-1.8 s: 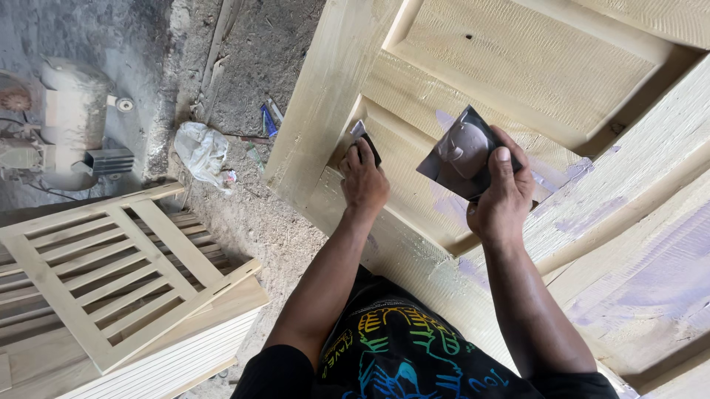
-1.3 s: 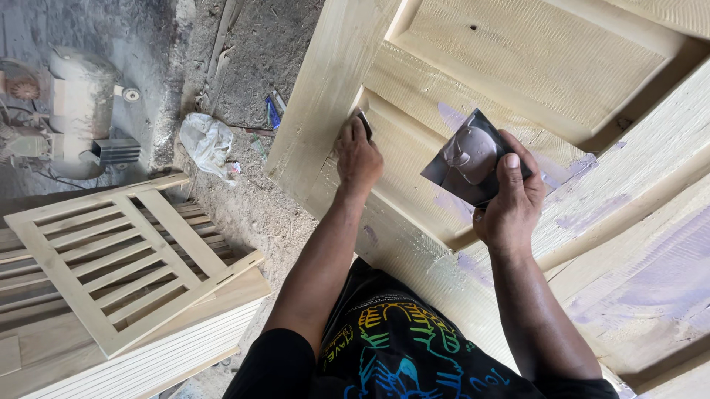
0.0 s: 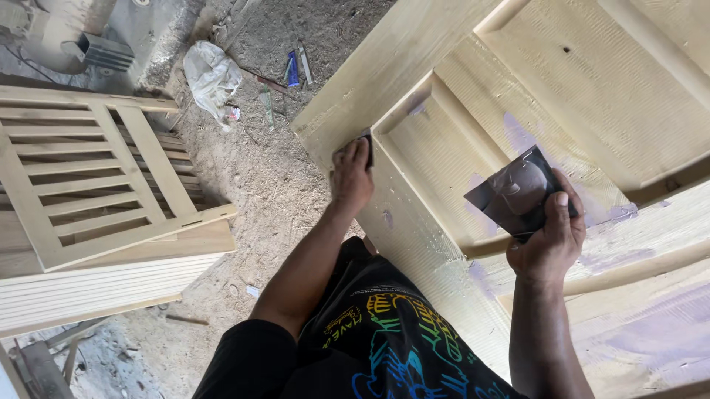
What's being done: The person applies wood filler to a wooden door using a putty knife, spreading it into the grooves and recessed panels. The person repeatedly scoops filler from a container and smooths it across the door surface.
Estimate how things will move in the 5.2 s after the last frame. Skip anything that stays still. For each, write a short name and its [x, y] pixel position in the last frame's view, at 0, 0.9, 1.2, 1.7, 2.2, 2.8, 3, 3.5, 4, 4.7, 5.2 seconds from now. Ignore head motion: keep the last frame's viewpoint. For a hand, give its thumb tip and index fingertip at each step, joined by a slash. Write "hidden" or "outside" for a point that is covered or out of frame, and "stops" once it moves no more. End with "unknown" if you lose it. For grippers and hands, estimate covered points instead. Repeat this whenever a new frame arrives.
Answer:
small metal putty scraper: [362, 147] [335, 184] [331, 179] [343, 166] [263, 88] outside outside outside outside outside hidden
wide dark metal filler plate: [517, 194] [462, 202] [472, 209] [414, 211] [320, 123] outside outside outside outside outside hidden
left hand: [368, 172]/[360, 139] [334, 201]/[342, 177] [327, 195]/[336, 169] [331, 179]/[355, 159] [256, 115]/[254, 94] outside outside outside outside outside unknown
right hand: [565, 191]/[555, 171] [498, 193]/[482, 182] [512, 203]/[495, 190] [450, 209]/[446, 187] [339, 131]/[350, 109] [316, 7]/outside [325, 8]/[359, 6] outside outside outside unknown

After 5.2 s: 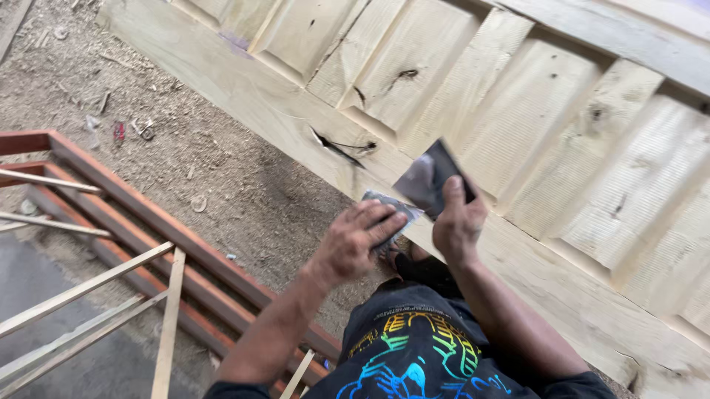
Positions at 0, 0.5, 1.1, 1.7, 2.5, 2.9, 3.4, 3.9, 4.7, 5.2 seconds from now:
small metal putty scraper: [389, 217] [317, 136] [328, 158] [359, 157] [365, 144] [360, 155] [319, 167] [392, 174] [403, 79] [404, 72]
wide dark metal filler plate: [433, 181] [434, 165] [468, 231] [468, 237] [462, 224] [457, 223] [459, 224] [461, 201] [460, 113] [462, 213]
left hand: [388, 241]/[403, 217] [298, 160]/[323, 148] [318, 178]/[339, 166] [370, 182]/[377, 153] [370, 162]/[364, 154] [370, 170]/[367, 155] [316, 179]/[320, 166] [390, 179]/[395, 169] [386, 89]/[406, 74] [395, 85]/[402, 66]
right hand: [457, 179]/[450, 167] [449, 163]/[444, 159] [485, 233]/[482, 230] [487, 238]/[486, 230] [479, 225]/[480, 220] [477, 223]/[475, 216] [479, 222]/[477, 215] [481, 195]/[480, 187] [484, 114]/[488, 110] [484, 218]/[487, 209]

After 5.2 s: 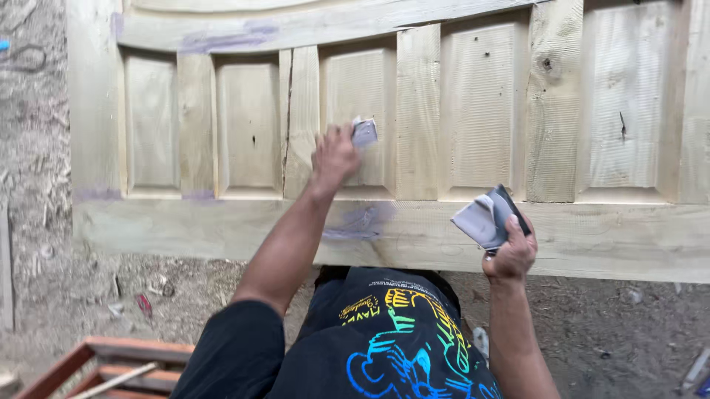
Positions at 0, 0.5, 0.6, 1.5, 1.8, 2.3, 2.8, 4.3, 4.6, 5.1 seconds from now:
small metal putty scraper: [357, 132] [372, 151] [375, 163] [332, 177] [329, 178] [381, 176] [527, 148] [637, 8] [604, 10] outside
wide dark metal filler plate: [489, 221] [524, 221] [521, 213] [545, 192] [568, 177] [542, 164] [543, 160] outside [679, 67] [682, 132]
left hand: [356, 148]/[351, 127] [388, 164]/[383, 152] [384, 166]/[382, 157] [328, 166]/[326, 175] [353, 157]/[345, 166] [389, 183]/[375, 169] [514, 168]/[531, 135] [634, 25]/[648, 2] [603, 36]/[617, 3] [623, 11]/outside
right hand: [513, 215]/[509, 202] [549, 219]/[544, 207] [545, 206]/[539, 194] [574, 169]/[557, 163] [604, 146]/[583, 142] [574, 138]/[554, 133] [587, 131]/[565, 119] outside outside outside

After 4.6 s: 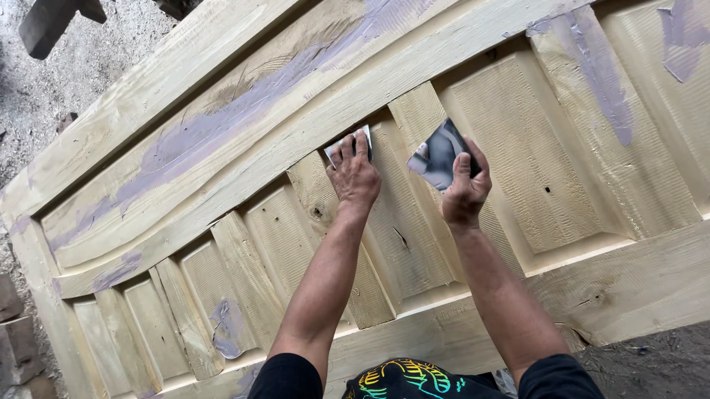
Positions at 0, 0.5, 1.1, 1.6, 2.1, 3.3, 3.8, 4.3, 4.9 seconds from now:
small metal putty scraper: [351, 145] [354, 140] [411, 189] [402, 160] [386, 231] [384, 250] [334, 234] [309, 241] [333, 219]
wide dark metal filler plate: [443, 156] [484, 204] [483, 211] [483, 212] [485, 207] [513, 283] [513, 315] [541, 301] [541, 301]
left hand: [364, 163]/[359, 134] [346, 160]/[352, 135] [400, 192]/[416, 187] [388, 173]/[416, 170] [375, 241]/[401, 238] [376, 261]/[397, 256] [329, 243]/[349, 237] [295, 248]/[318, 233] [329, 242]/[334, 215]
right hand: [463, 155]/[462, 140] [511, 204]/[505, 190] [507, 210]/[500, 199] [506, 208]/[501, 196] [511, 202]/[503, 193] [540, 278]/[532, 264] [533, 317]/[531, 306] [677, 320]/[697, 322] [626, 304]/[608, 273]

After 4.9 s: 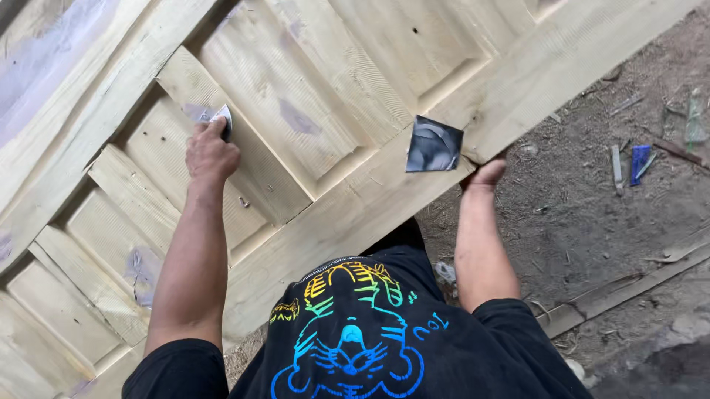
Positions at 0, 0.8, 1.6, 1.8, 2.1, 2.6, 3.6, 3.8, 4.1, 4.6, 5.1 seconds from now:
small metal putty scraper: [222, 122] [294, 336] [233, 216] [246, 211] [255, 203] [297, 212] [338, 220] [415, 142] [438, 171] [377, 182] [409, 143]
wide dark metal filler plate: [434, 146] [443, 134] [526, 160] [508, 179] [450, 179] [483, 160] [533, 135] [537, 146] [561, 135] [576, 100] [587, 91]
left hand: [224, 147]/[223, 120] [298, 354]/[294, 324] [236, 224]/[234, 209] [268, 227]/[250, 205] [246, 208]/[256, 194] [299, 233]/[302, 206] [335, 231]/[340, 213] [405, 154]/[415, 143] [440, 184]/[440, 174] [385, 196]/[382, 172] [415, 160]/[415, 134]
right hand: [504, 135]/[489, 117] [461, 126]/[477, 121] [562, 144]/[538, 127] [543, 160]/[519, 145] [479, 161]/[458, 150] [512, 144]/[495, 132] [554, 119]/[535, 114] [558, 128]/[547, 125] [583, 118]/[572, 113] [585, 77]/[574, 83] [600, 74]/[589, 74]

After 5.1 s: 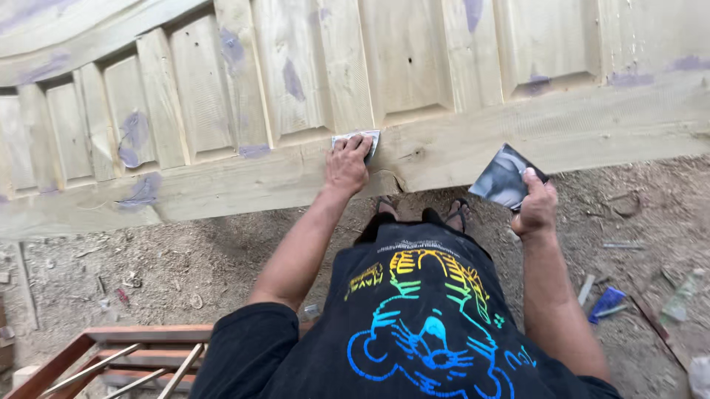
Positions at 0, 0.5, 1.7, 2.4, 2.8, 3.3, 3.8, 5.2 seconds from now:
small metal putty scraper: [358, 144] [337, 141] [511, 202] [500, 88] [490, 109] [485, 112] [465, 114] [418, 82]
wide dark metal filler plate: [507, 178] [492, 164] [556, 142] [575, 107] [702, 26] [687, 124] [707, 115] outside
left hand: [355, 159]/[367, 140] [338, 159]/[348, 141] [490, 204]/[527, 190] [482, 126]/[514, 97] [485, 115]/[503, 98] [482, 131]/[495, 115] [456, 123]/[470, 104] [415, 91]/[415, 83]
right hand: [528, 173]/[522, 169] [512, 162]/[508, 158] [619, 131]/[581, 117] [612, 97]/[594, 85] outside outside/[708, 127] outside outside

